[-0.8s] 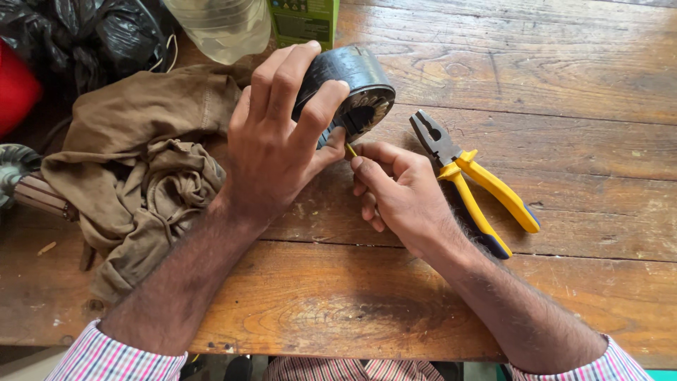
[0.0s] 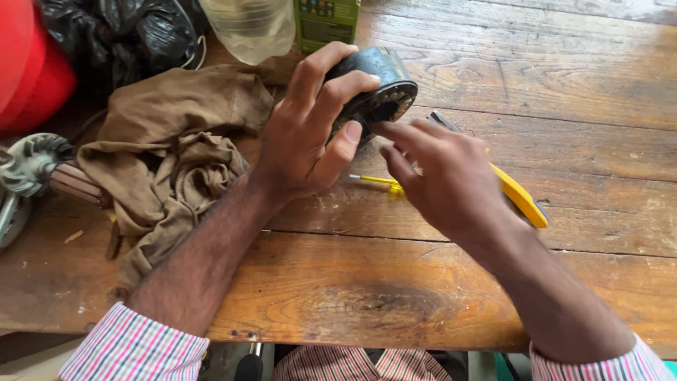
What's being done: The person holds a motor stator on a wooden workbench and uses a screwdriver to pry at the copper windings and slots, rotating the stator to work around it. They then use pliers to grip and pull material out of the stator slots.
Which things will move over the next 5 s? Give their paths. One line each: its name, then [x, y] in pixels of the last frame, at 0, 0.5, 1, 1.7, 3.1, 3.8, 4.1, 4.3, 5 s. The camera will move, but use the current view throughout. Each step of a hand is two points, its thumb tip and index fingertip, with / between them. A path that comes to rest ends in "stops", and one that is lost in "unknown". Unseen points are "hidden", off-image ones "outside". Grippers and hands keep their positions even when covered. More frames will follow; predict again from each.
yellow-handled pliers: [497, 178] [497, 178] [497, 178] [497, 178] [479, 173] [422, 164] [416, 160] [416, 159] [411, 174]
left hand: [353, 123]/[361, 82] [361, 128]/[362, 82] [361, 129]/[369, 77] [361, 129]/[364, 80] [351, 116]/[362, 83] [354, 116]/[364, 81] [353, 116]/[363, 81] [353, 115]/[363, 81] [356, 110]/[368, 78]
right hand: [387, 156]/[382, 136] [388, 143]/[383, 133] [381, 140]/[379, 130] [378, 122]/[381, 113] [467, 195]/[495, 180] [439, 202]/[445, 175] [448, 207]/[439, 168] [442, 197]/[439, 172] [420, 187]/[399, 179]

